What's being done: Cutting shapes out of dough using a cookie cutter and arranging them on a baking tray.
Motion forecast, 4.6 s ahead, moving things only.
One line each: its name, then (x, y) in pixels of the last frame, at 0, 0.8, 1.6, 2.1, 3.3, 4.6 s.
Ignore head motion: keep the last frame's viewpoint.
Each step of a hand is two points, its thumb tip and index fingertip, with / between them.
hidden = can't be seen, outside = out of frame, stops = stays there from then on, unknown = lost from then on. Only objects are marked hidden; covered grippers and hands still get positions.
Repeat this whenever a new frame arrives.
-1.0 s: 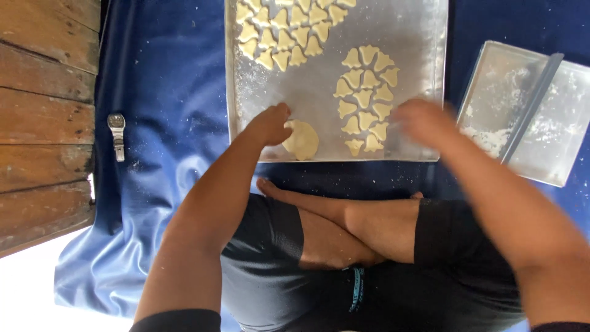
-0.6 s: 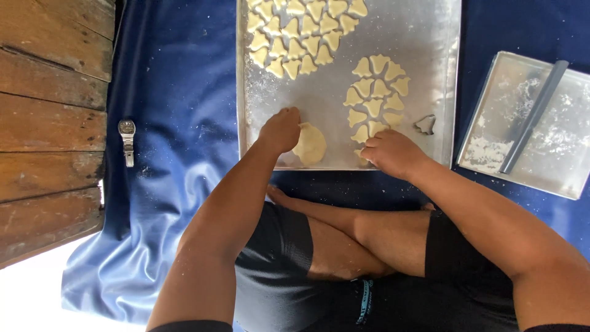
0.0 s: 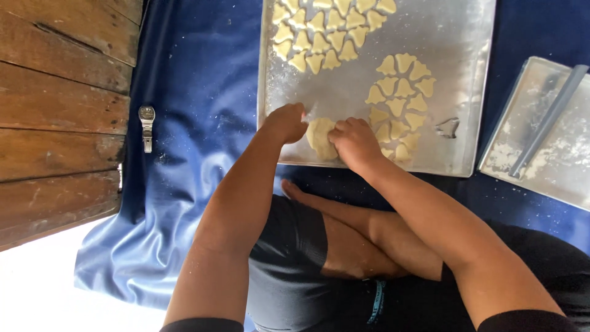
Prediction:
gray rolling pin: (549, 121) (528, 113) outside outside outside (312, 155)
left hand: (304, 121)/(301, 115) (316, 142)/(303, 113) (314, 131)/(314, 109) (301, 140)/(298, 119) (478, 208)/(479, 185) (285, 158)/(288, 146)
right hand: (332, 140)/(335, 140) (508, 123)/(535, 124) (567, 113)/outside (559, 126)/(581, 118) outside (332, 164)/(334, 146)

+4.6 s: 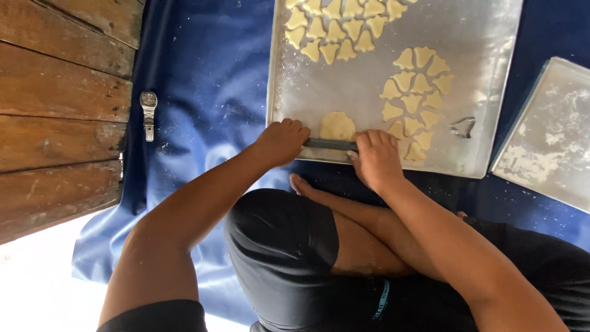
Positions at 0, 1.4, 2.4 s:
gray rolling pin: (332, 145) (341, 113) (342, 109)
left hand: (300, 145)/(303, 133) (324, 90)/(323, 70) (317, 84)/(315, 61)
right hand: (350, 154)/(353, 135) (340, 84)/(360, 56) (342, 81)/(360, 53)

